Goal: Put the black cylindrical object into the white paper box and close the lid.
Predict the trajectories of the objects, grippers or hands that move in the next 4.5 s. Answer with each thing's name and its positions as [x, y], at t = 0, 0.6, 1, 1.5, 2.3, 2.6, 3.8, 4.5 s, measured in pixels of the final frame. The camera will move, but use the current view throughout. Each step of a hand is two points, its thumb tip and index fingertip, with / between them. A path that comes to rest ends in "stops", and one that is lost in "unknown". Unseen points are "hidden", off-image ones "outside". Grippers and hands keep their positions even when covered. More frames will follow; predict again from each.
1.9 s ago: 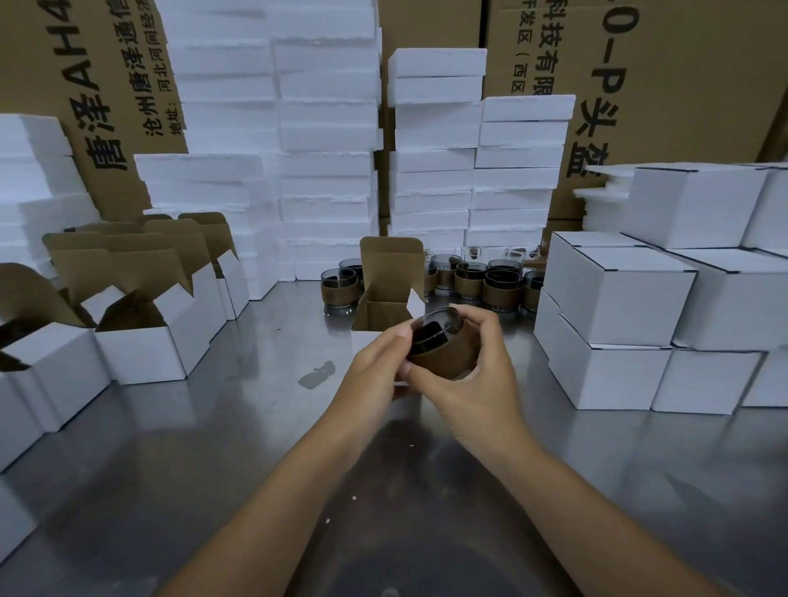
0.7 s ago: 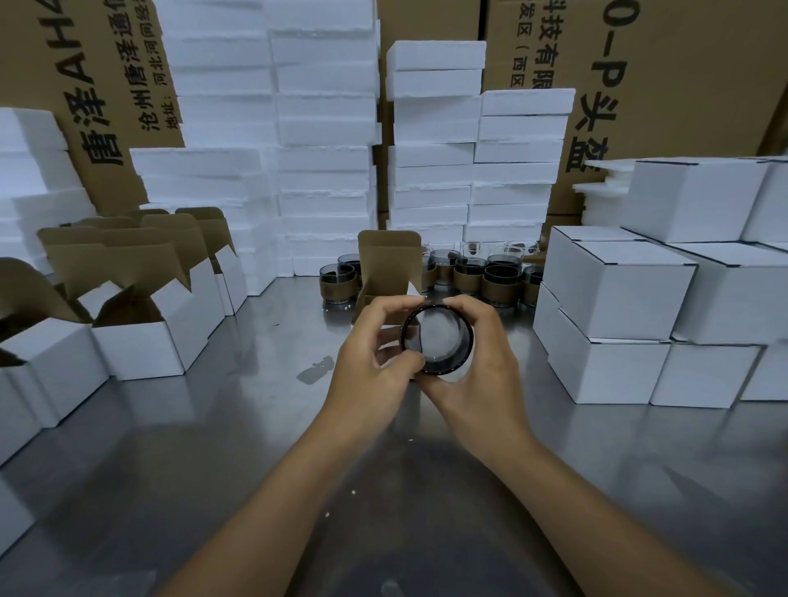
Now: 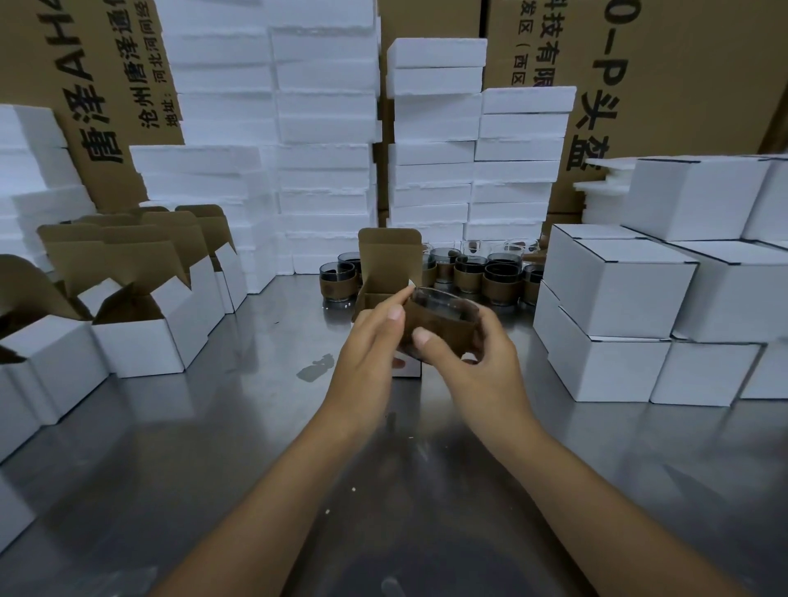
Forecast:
black glass cup with brown sleeve: [440, 324] [442, 338] [448, 318] [441, 316] [444, 302] [457, 292] [436, 339] hidden
white paper box: [385, 305] [385, 305] [385, 305] [389, 334] [442, 368] stops
left hand: [398, 305]/[420, 281] [426, 323]/[422, 297] [408, 314]/[417, 299] [379, 339]/[375, 305] [443, 356]/[447, 337] [443, 358]/[445, 357] [440, 356]/[434, 341] [416, 333]/[429, 328]
right hand: [413, 333]/[434, 306] [456, 297]/[418, 328] [448, 307]/[446, 300] [410, 339]/[452, 293] [428, 316]/[466, 264] [435, 316]/[448, 311] [457, 319]/[439, 312] [456, 332]/[470, 277]

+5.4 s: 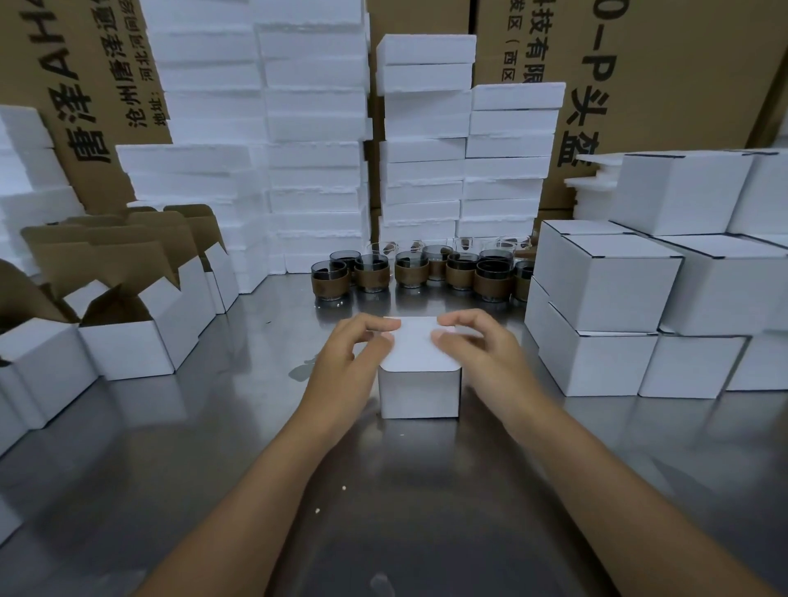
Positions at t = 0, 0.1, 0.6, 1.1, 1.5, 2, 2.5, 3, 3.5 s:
white paper box: [420, 368] [419, 368] [419, 368] [419, 368] [419, 368] [417, 368] [410, 353] [517, 152] [599, 170]
left hand: [387, 333]/[405, 328] [387, 334]/[408, 328] [413, 343]/[410, 320] [409, 334]/[408, 317] [387, 328]/[407, 321] [391, 336]/[395, 304] [391, 338]/[380, 310] [377, 326]/[384, 317] [381, 329]/[390, 320]
right hand: [431, 325]/[430, 325] [430, 329]/[427, 326] [424, 341]/[422, 324] [426, 330]/[422, 321] [446, 326]/[426, 326] [442, 327]/[424, 321] [367, 375]/[408, 331] [485, 169]/[526, 113] [553, 171]/[592, 133]

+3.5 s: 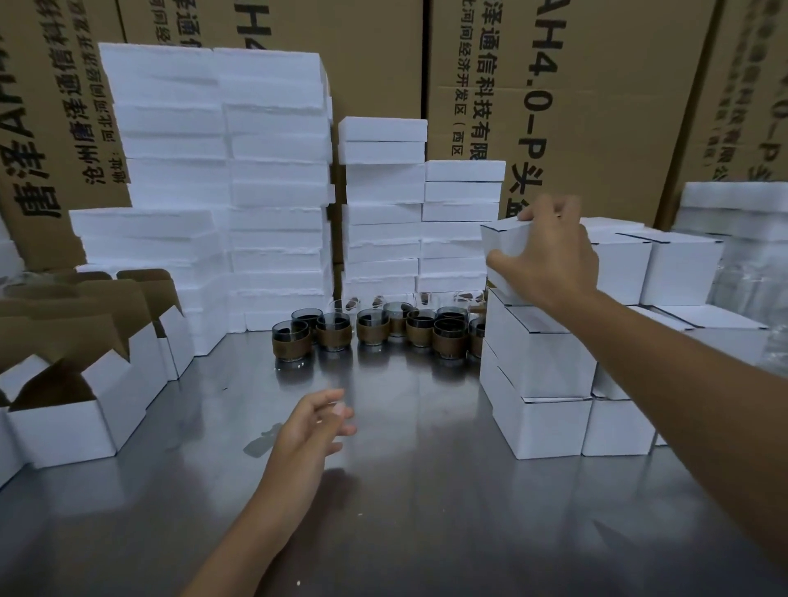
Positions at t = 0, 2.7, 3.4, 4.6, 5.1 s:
white paper box: hidden [290, 322] [349, 420] [352, 410] [352, 405]
left hand: [340, 402]/[349, 392] [301, 412]/[308, 396] [326, 392]/[324, 370] [333, 386]/[320, 365] [341, 385]/[329, 371]
right hand: [494, 252]/[524, 221] [289, 353]/[300, 345] [361, 423]/[381, 363] [411, 373]/[396, 382] [439, 344]/[456, 319]

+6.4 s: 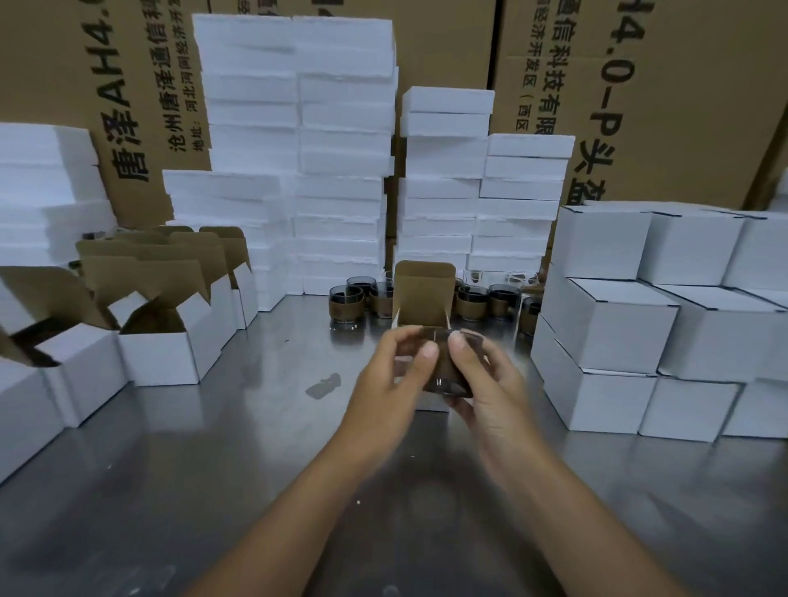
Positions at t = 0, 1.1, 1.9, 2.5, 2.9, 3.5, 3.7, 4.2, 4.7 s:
black glass cup with brown sleeve: [448, 362] [460, 351] [444, 354] [429, 349] [428, 351] [448, 354] [450, 358] [446, 341] [451, 345]
left hand: [432, 345]/[434, 332] [413, 343]/[428, 334] [434, 359]/[421, 337] [396, 333]/[425, 335] [400, 332]/[431, 330] [442, 386]/[433, 321] [448, 389]/[435, 319] [414, 338]/[431, 320] [431, 359]/[430, 326]
right hand: [453, 340]/[447, 330] [480, 333]/[447, 341] [438, 344]/[435, 338] [404, 366]/[440, 330] [398, 374]/[439, 327] [421, 383]/[450, 321] [424, 386]/[452, 322] [419, 358]/[450, 332] [473, 332]/[441, 349]

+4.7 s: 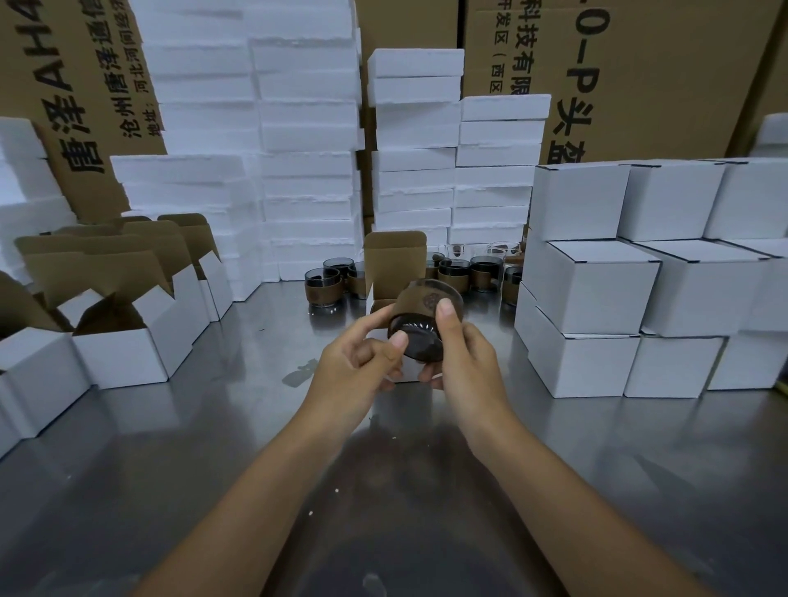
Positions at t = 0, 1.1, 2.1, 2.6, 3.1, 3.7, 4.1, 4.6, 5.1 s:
white paper box: [390, 320] [412, 359] [430, 371] [426, 372] [427, 369] [421, 375] stops
black glass cup with brown sleeve: [424, 320] [427, 296] [430, 298] [426, 340] [427, 345] hidden hidden hidden hidden
left hand: [405, 337]/[404, 302] [415, 350]/[417, 339] [421, 354]/[420, 354] [419, 353]/[413, 358] [402, 331]/[401, 294] [401, 340]/[390, 329] [374, 340]/[405, 330] [418, 358]/[399, 326] [413, 345]/[401, 321]
right hand: [446, 305]/[417, 326] [415, 315]/[441, 270] [425, 330]/[435, 313] [416, 344]/[416, 343] [471, 308]/[483, 284] [438, 331]/[442, 320] [454, 327]/[442, 331] [432, 326]/[423, 328] [425, 328]/[421, 322]

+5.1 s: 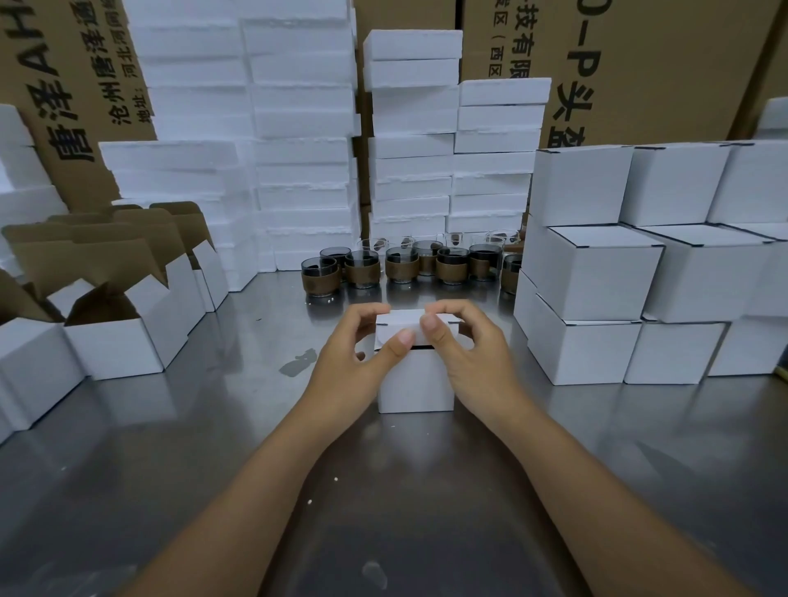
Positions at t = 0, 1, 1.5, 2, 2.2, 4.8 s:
white paper box: [416, 362] [411, 362] [395, 335] [544, 154] [636, 145] [506, 189]
white paper box: [124, 326] [124, 326] [124, 326] [124, 326] [124, 326] [231, 238]
left hand: [411, 332]/[399, 308] [387, 336]/[382, 296] [401, 323]/[351, 280] [375, 320]/[348, 291] [385, 325]/[364, 303] [296, 328]/[294, 320]
right hand: [424, 314]/[420, 310] [433, 321]/[435, 292] [358, 374]/[428, 286] [507, 183]/[624, 72] [598, 142]/[718, 59] [248, 240]/[266, 233]

